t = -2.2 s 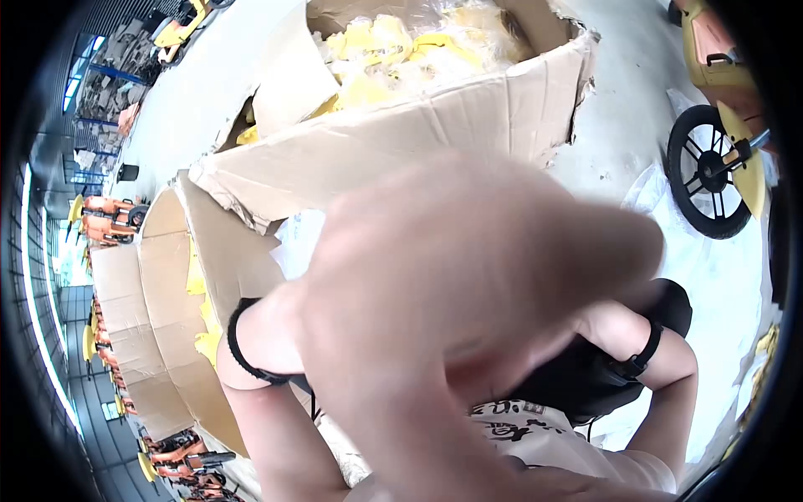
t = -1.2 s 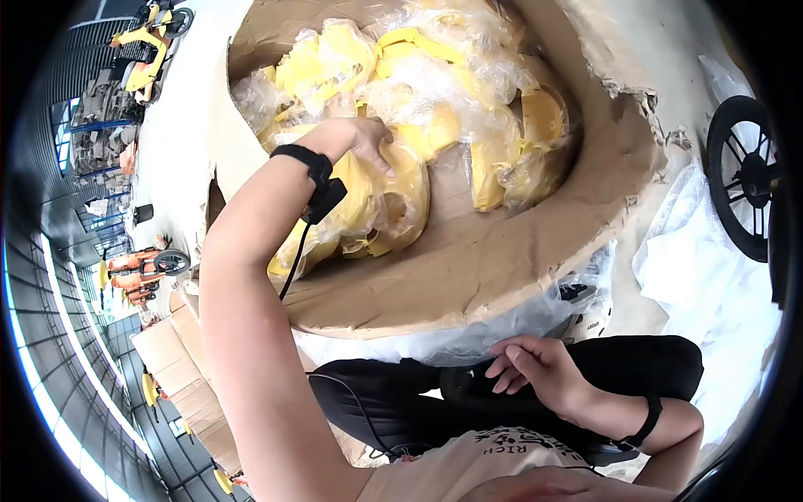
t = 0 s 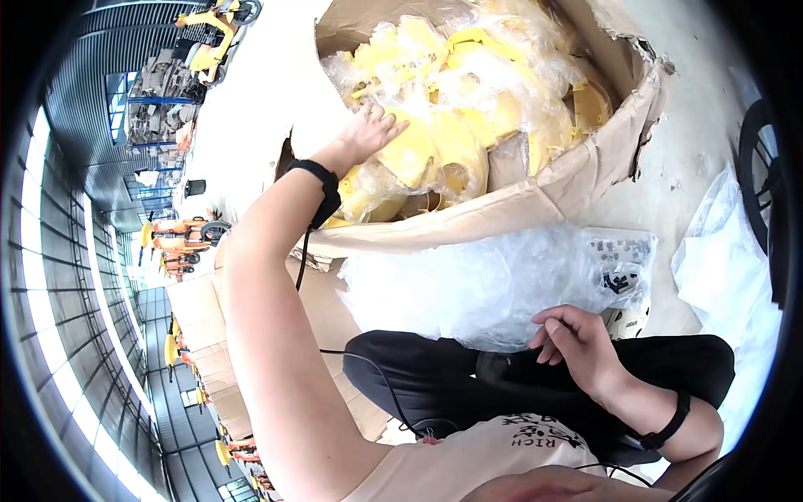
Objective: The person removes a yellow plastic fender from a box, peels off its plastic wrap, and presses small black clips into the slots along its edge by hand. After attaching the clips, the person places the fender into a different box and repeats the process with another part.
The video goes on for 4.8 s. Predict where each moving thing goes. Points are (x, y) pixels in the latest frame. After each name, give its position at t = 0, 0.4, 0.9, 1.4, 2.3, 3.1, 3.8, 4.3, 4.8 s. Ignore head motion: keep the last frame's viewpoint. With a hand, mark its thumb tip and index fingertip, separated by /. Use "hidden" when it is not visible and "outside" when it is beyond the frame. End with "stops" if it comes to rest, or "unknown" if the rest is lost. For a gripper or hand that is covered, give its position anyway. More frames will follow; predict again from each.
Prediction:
yellow plastic fender: (414, 148) (413, 142) (416, 138) (420, 132) outside (516, 372) (531, 332) (524, 331) (501, 345)
clear plastic wrap with yellow part: (420, 157) (406, 158) (414, 151) (424, 143) outside (508, 288) (498, 300) (477, 314) hidden
left hand: (367, 141)/(408, 119) (373, 125)/(396, 110) (384, 115)/(409, 106) (382, 116)/(413, 102) (158, 39)/(153, 18) (461, 338)/(460, 321) (508, 317)/(490, 269) (476, 274)/(475, 275) (471, 353)/(492, 325)
right hand: (551, 320)/(537, 322) (552, 317)/(537, 319) (553, 319)/(540, 320) (553, 320)/(540, 323) (558, 325)/(543, 326) (555, 336)/(569, 329) (559, 309)/(573, 313) (558, 315)/(567, 319) (545, 331)/(546, 325)

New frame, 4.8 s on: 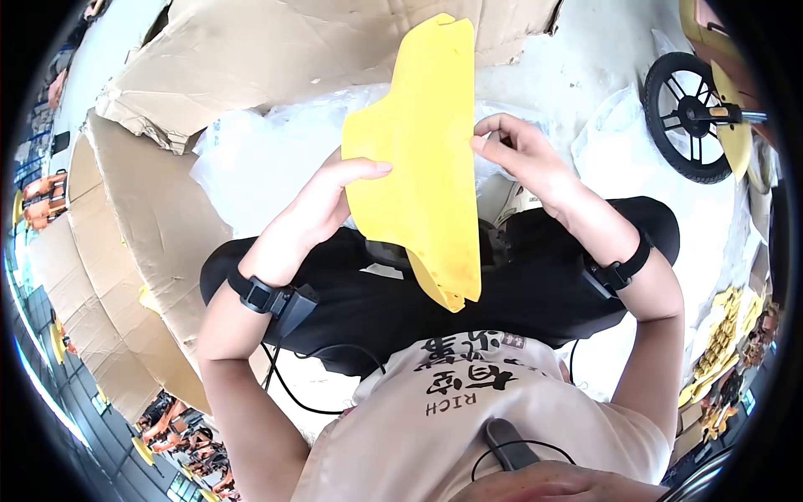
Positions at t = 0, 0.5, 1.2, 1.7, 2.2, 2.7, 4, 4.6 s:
yellow plastic fender: (420, 163) (414, 153) (424, 151) (425, 148) (428, 145) (441, 154) (377, 157) (361, 187)
small black clip: hidden hidden (517, 89) (514, 88) (512, 93) (503, 105) hidden hidden
left hand: (387, 159)/(404, 140) (388, 159)/(386, 115) (395, 168)/(388, 111) (403, 171)/(388, 109) (402, 185)/(387, 102) (395, 200)/(416, 114) (343, 174)/(375, 92) (352, 182)/(365, 85)
right hand: (477, 140)/(471, 145) (519, 84)/(499, 84) (531, 85)/(505, 64) (524, 88)/(513, 73) (529, 91)/(523, 75) (512, 102)/(517, 94) (520, 84)/(511, 82) (504, 145)/(503, 126)

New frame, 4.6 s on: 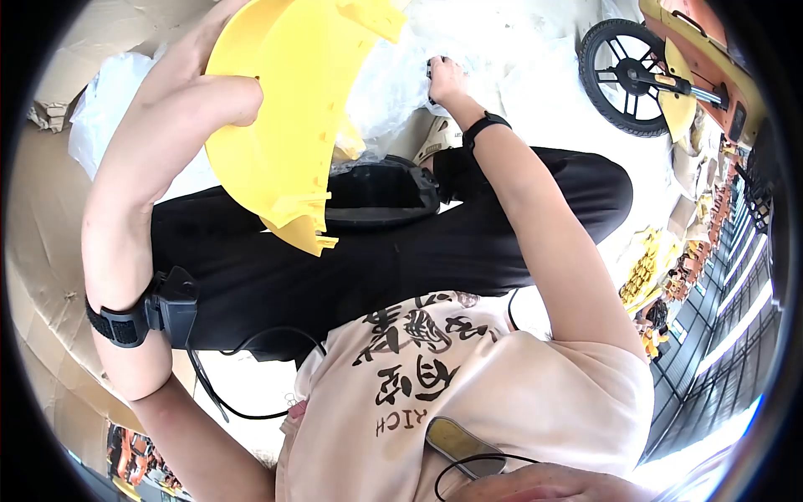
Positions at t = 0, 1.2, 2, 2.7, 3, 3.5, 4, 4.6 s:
yellow plastic fender: (286, 107) (290, 69) (299, 67) (302, 65) (303, 64) (300, 77) (308, 72) (344, 88)
handful of black clips: hidden hidden hidden (441, 81) (450, 76) (457, 91) (528, 67) (507, 71)
left hand: (279, 90)/outside (287, 76)/outside (277, 67)/outside (276, 65)/outside (275, 68)/outside (260, 78)/outside (258, 90)/outside (295, 99)/(312, 14)
right hand: (429, 78)/(429, 58) (423, 60)/(431, 48) (415, 65)/(423, 61) (470, 52)/(462, 45) (463, 50)/(457, 47) (441, 84)/(445, 91) (514, 27)/outside (500, 39)/(432, 10)

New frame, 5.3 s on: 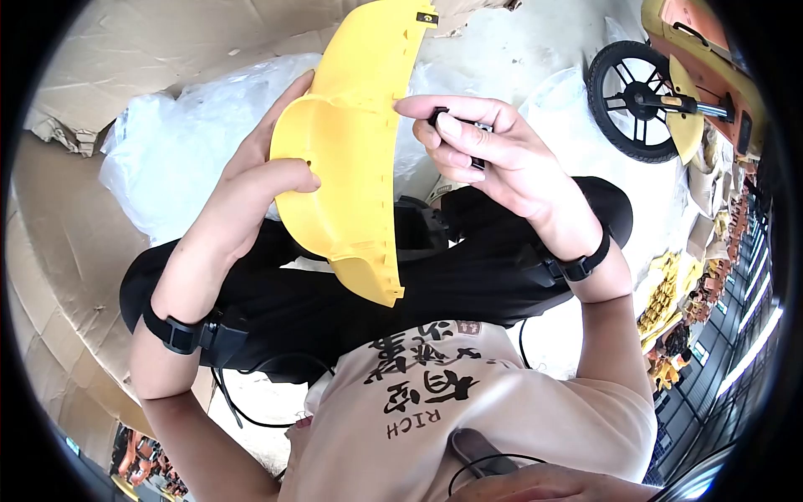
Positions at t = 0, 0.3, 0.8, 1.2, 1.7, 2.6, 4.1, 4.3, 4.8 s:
yellow plastic fender: (349, 151) (352, 142) (356, 130) (360, 125) (365, 120) (372, 121) (346, 147) (348, 149) (350, 155)
small black clip: (427, 18) (433, 17) (461, 34) (469, 36) hidden hidden hidden hidden hidden
handful of black clips: (474, 141) (470, 153) (483, 153) (482, 159) (480, 158) (473, 167) (449, 161) (453, 157) (461, 159)
small black clip: (437, 117) (431, 127) (427, 133) (422, 146) (421, 156) (413, 164) (347, 79) (348, 75) (333, 69)
left hand: (314, 167)/(319, 84) (340, 145)/(317, 76) (336, 157)/(320, 64) (339, 147)/(317, 58) (323, 146)/(322, 53) (341, 139)/(348, 52) (317, 135)/(312, 97) (323, 135)/(325, 111) (319, 129)/(333, 127)
right hand: (453, 116)/(404, 103) (448, 117)/(402, 114) (446, 128)/(409, 134) (445, 143)/(411, 152) (441, 154)/(410, 163) (429, 159)/(409, 164) (438, 133)/(396, 117) (439, 131)/(403, 124) (439, 148)/(395, 130)

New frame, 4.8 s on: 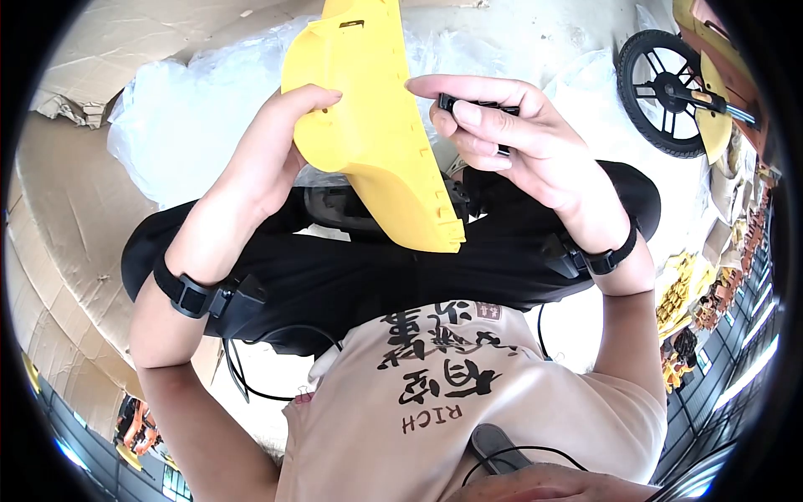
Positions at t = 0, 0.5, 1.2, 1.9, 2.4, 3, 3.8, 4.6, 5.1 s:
yellow plastic fender: (368, 113) (369, 136) (376, 145) (372, 154) (367, 152) (384, 172) (379, 151) (377, 147) (356, 134)
small black clip: hidden hidden hidden hidden hidden (414, 49) (414, 11) hidden hidden
handful of black clips: (492, 120) (476, 131) (473, 139) (463, 152) (442, 160) (442, 160) (465, 126) (470, 122) (471, 119)
small black clip: (351, 23) (360, 45) (372, 49) (374, 58) (372, 68) (388, 78) (375, 50) (367, 44) (332, 43)
small black clip: (447, 103) (427, 134) (417, 155) (403, 166) (385, 175) (390, 189) (389, 178) (386, 168) (358, 138)
small black clip: hidden hidden hidden hidden hidden hidden hidden (435, 111) (429, 127)
left hand: (333, 84)/(350, 84) (342, 102)/(360, 111) (348, 107)/(365, 115) (353, 107)/(367, 116) (352, 117)/(365, 126) (358, 132)/(374, 143) (345, 107)/(367, 113) (341, 102)/(359, 113) (314, 98)/(338, 104)
right hand: (467, 106)/(418, 85) (439, 137)/(410, 128) (428, 150)/(416, 148) (413, 168)/(410, 165) (394, 178)/(398, 176) (408, 185)/(390, 180) (455, 98)/(403, 88) (455, 96)/(412, 93) (445, 133)/(412, 114)

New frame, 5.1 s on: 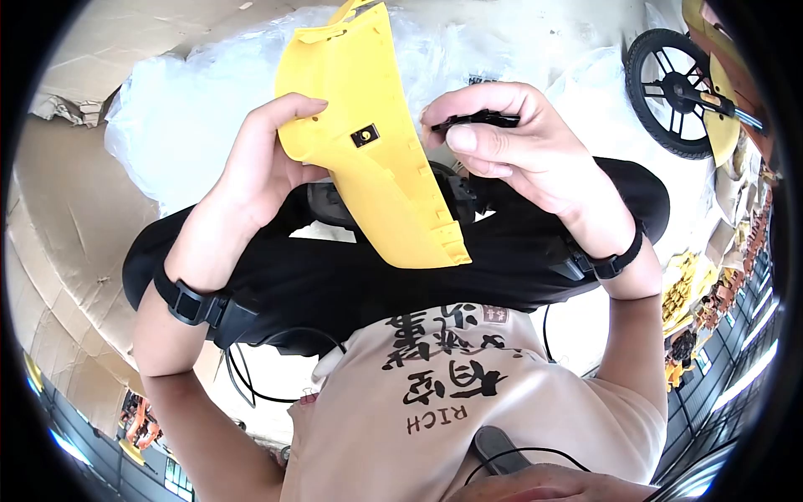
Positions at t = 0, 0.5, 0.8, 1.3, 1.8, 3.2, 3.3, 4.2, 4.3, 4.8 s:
yellow plastic fender: (361, 132) (309, 120) (314, 124) (322, 125) (326, 124) (324, 120) (328, 124) (93, 214) (28, 293) (68, 371)
handful of black clips: (487, 120) (477, 128) (468, 155) (476, 143) (475, 147) (470, 153) (466, 159) hidden hidden hidden
small black clip: (336, 35) (278, 34) (272, 49) (275, 45) (276, 41) (274, 34) (278, 41) hidden hidden hidden
small black clip: (364, 136) (316, 133) (313, 117) (312, 115) (313, 114) (309, 107) (312, 114) (91, 222) (35, 307) hidden
small black clip: (442, 128) (443, 128) (430, 165) (433, 164) (427, 172) (417, 180) (416, 186) (253, 237) hidden hidden
left hand: (317, 93)/(342, 100) (262, 84)/(291, 82) (268, 97)/(291, 95) (274, 97)/(294, 94) (271, 94)/(296, 91) (273, 92)/(290, 81) (277, 97)/(294, 89) (62, 280)/(83, 191) (38, 344)/(27, 277) (79, 380)/(74, 367)
right hand: (459, 135)/(423, 114) (453, 126)/(418, 125) (439, 173)/(416, 168) (444, 159)/(430, 158) (439, 163)/(427, 164) (434, 163)/(422, 172) (432, 172)/(420, 178) (534, 32)/(505, 38) (525, 36)/(496, 45) (506, 32)/(482, 41)

